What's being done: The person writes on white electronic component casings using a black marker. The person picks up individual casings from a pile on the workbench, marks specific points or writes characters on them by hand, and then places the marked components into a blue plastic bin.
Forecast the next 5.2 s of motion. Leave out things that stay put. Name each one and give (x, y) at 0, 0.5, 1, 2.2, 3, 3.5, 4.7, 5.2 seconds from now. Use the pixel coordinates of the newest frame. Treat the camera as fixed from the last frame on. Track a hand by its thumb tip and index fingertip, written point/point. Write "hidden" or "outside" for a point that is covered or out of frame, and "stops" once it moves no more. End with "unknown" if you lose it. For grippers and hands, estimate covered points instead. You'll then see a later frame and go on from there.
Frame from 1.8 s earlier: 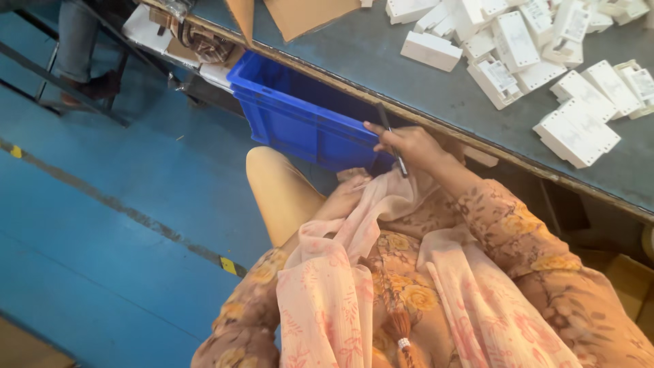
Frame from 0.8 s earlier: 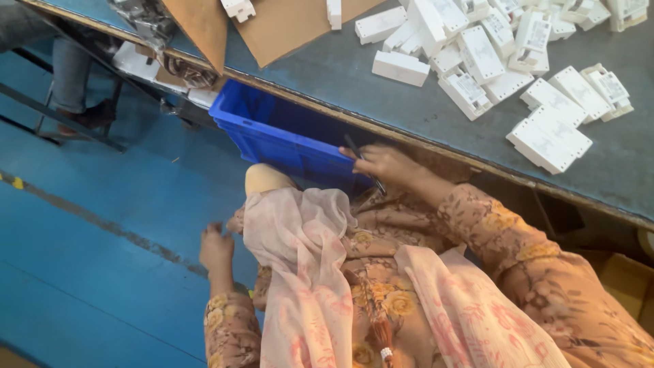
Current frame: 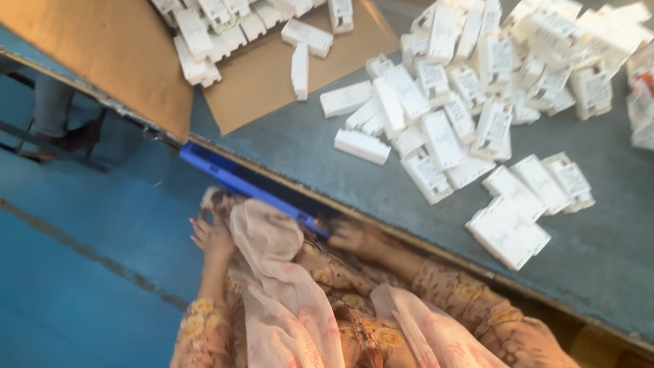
black marker: (341, 237) (340, 244) (340, 250) (363, 243) (408, 200) (379, 208) (365, 271) (485, 253)
blue plastic bin: (261, 192) (265, 195) (272, 199) (254, 201) stops
left hand: (231, 218)/(210, 188) (338, 243)/(340, 229) (287, 251)/(285, 226) (334, 225)/(352, 206) (367, 236)/(364, 255) (340, 224)/(352, 205) (348, 270)/(362, 258) (398, 249)/(412, 195)
right hand: (331, 242)/(321, 239) (333, 246)/(317, 236) (332, 259)/(328, 249) (357, 245)/(347, 254) (406, 195)/(387, 215) (390, 227)/(385, 201) (366, 281)/(369, 301) (469, 254)/(470, 255)

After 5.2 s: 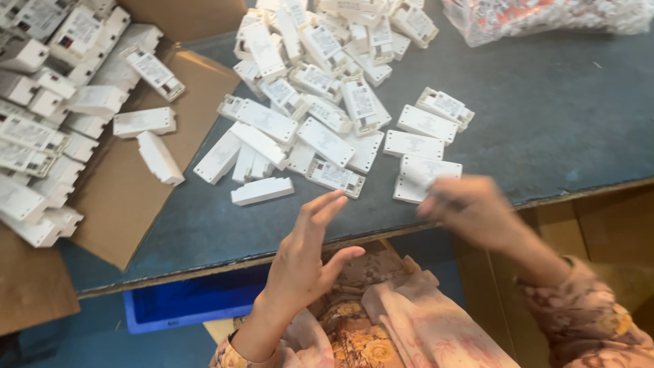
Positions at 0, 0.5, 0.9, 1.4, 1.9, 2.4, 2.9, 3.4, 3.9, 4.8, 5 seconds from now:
black marker: (437, 196) (454, 92) (454, 77) (478, 52) (449, 75) (442, 80) (418, 99) (394, 118) (391, 134) (338, 173) (302, 168)
white component casing: (417, 191) (417, 191) (417, 191) (417, 191) (417, 191) (417, 191) (417, 191) (417, 191) (382, 219) (308, 245) (279, 240)
white component casing: (430, 170) (430, 170) (430, 170) (430, 170) (430, 170) (430, 170) (430, 170) (430, 170) (396, 197) (326, 231) (295, 225)
white component casing: (413, 146) (413, 146) (413, 146) (413, 146) (413, 146) (413, 146) (405, 141) (386, 160) (373, 166) (320, 200) (287, 194)
white component casing: (427, 125) (427, 125) (427, 125) (427, 125) (427, 125) (418, 119) (408, 119) (390, 138) (387, 149) (338, 188) (304, 177)
white component casing: (446, 107) (445, 103) (447, 96) (437, 100) (437, 99) (429, 98) (420, 98) (397, 116) (402, 128) (352, 169) (315, 161)
white component casing: (262, 191) (262, 191) (262, 191) (262, 191) (262, 191) (262, 191) (265, 189) (274, 184) (274, 184) (274, 184) (255, 180)
white component casing: (244, 164) (244, 164) (244, 164) (244, 164) (244, 164) (244, 164) (253, 154) (253, 148) stops
white component casing: (259, 144) (259, 144) (259, 144) (259, 144) (259, 144) (259, 144) (278, 113) (278, 98) (278, 98) hidden hidden
left hand: (362, 251)/(339, 199) (373, 263)/(371, 235) (362, 258)/(360, 234) (352, 255)/(353, 239) (352, 252)/(354, 238) (388, 201)/(391, 167) (389, 121)/(390, 99) (307, 206)/(279, 160) (377, 225)/(384, 210) (309, 255)/(305, 233) (280, 250)/(274, 228)
right hand: (425, 206)/(428, 206) (453, 117)/(462, 92) (460, 93)/(458, 81) (455, 84)/(473, 81) (440, 86)/(447, 79) (438, 88)/(447, 83) (421, 109)/(424, 94) (407, 126)/(404, 117) (405, 145)/(399, 125) (355, 186)/(352, 158) (324, 179)/(319, 150)

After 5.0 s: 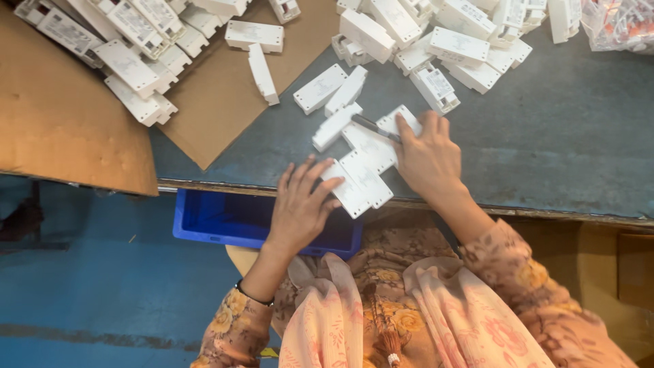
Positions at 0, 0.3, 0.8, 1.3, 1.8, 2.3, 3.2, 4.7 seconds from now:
black marker: (377, 130) (353, 91) (471, 136) (440, 131) (417, 74) (515, 83) (450, 198) (452, 210)
white component casing: (345, 189) (353, 169) (361, 171) (359, 176) (361, 175) (368, 184) (378, 195) (378, 195)
white component casing: (367, 179) (367, 152) (371, 151) (366, 151) (366, 150) (376, 162) (375, 170) (375, 170)
white component casing: (369, 146) (353, 122) (357, 125) (377, 128) (377, 127) (385, 146) stops
white component casing: (386, 136) (359, 102) (374, 108) (382, 106) (380, 107) (392, 124) stops
white component casing: (401, 124) (371, 86) (389, 91) (391, 87) (387, 87) (402, 103) stops
white component casing: (336, 126) (312, 110) stops
white component casing: (346, 90) (330, 77) stops
left hand: (337, 201)/(340, 178) (355, 181)/(344, 160) (338, 125)/(334, 95) (342, 111)/(343, 91) (358, 192)/(333, 140) (364, 199)/(345, 154) (369, 201)/(356, 169) (369, 198)/(359, 178)
right hand: (395, 146)/(399, 117) (369, 102)/(363, 79) (471, 128)/(450, 138) (438, 116)/(423, 92) (410, 68)/(388, 93) (511, 72)/(474, 90) (372, 192)/(381, 189) (380, 199)/(386, 193)

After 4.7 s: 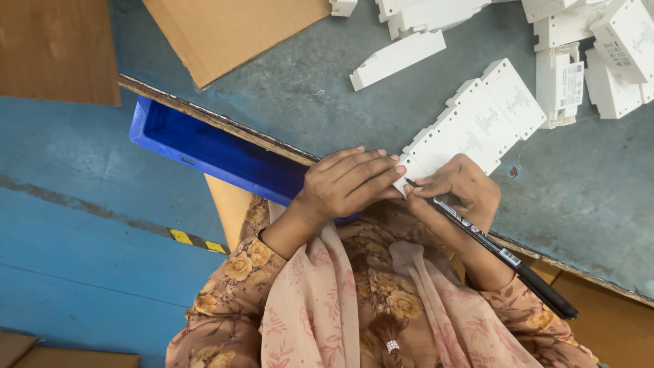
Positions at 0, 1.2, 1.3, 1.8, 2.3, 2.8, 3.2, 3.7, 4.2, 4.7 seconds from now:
black marker: (490, 246) (496, 249) (499, 248) (492, 248) (496, 248) (495, 249) (498, 246) (498, 244) (524, 226) (509, 220)
left hand: (400, 188)/(401, 164) (399, 189)/(400, 166) (399, 189)/(400, 166) (400, 189)/(401, 167) (400, 190)/(401, 167) (401, 190)/(401, 167) (399, 188)/(400, 166) (400, 188)/(401, 165) (401, 187)/(398, 164) (426, 216)/(412, 147)
right hand: (409, 191)/(422, 190) (412, 195)/(425, 194) (414, 190)/(426, 193) (411, 191)/(421, 193) (413, 191)/(425, 194) (413, 190)/(423, 191) (415, 187)/(425, 190) (413, 188)/(424, 190) (427, 181)/(441, 183) (427, 169)/(440, 167)

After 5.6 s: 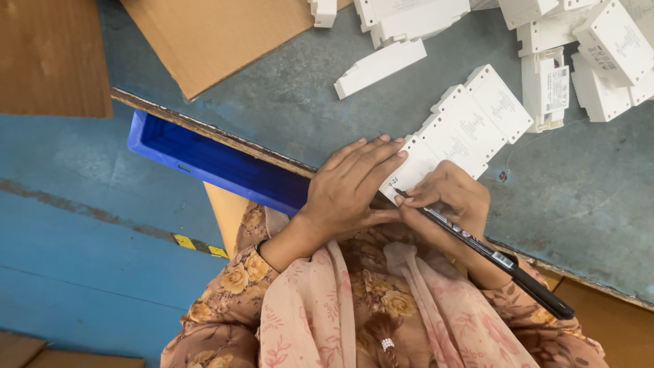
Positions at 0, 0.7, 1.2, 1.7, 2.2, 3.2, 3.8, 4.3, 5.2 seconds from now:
black marker: (483, 251) (481, 251) (483, 250) (496, 245) (504, 231) stops
left hand: (405, 211)/(401, 151) (407, 211)/(403, 151) (409, 211)/(402, 152) (411, 216)/(402, 152) (414, 223)/(400, 156) stops
right hand: (401, 203)/(414, 202) (400, 203)/(413, 202) (401, 201)/(414, 200) (406, 204)/(419, 203) (416, 181)/(430, 183) stops

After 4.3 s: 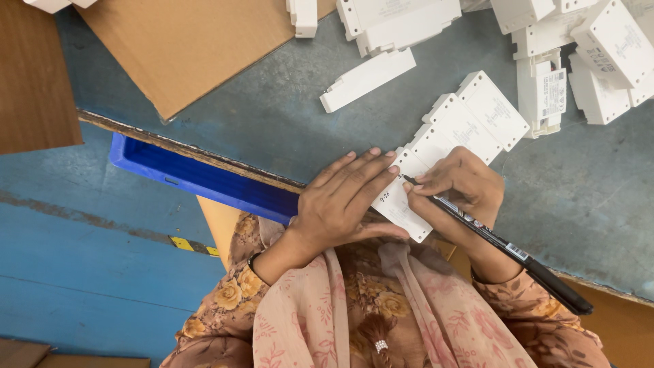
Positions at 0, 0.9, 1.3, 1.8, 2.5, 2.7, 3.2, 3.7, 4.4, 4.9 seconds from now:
black marker: (497, 241) (499, 242) (502, 236) (500, 237) (552, 228) (542, 215) (519, 219) (517, 217) (521, 218) (524, 218)
white component casing: (417, 187) (417, 187) (417, 187) (417, 187) (417, 187) (430, 190) (426, 191) stops
white component casing: (464, 127) (464, 127) (464, 127) (464, 127) (464, 127) (464, 127) (454, 121) (448, 123) stops
left hand: (409, 233)/(393, 168) (408, 234)/(392, 169) (409, 233)/(393, 168) (410, 234)/(394, 169) (411, 242)/(394, 161) (413, 246)/(407, 145) (406, 246)/(406, 150) stops
right hand: (409, 188)/(423, 189) (411, 189)/(424, 190) (413, 182)/(428, 185) (413, 183)/(427, 184) (458, 164)/(474, 170) (448, 161)/(463, 163) (428, 171)/(444, 171) stops

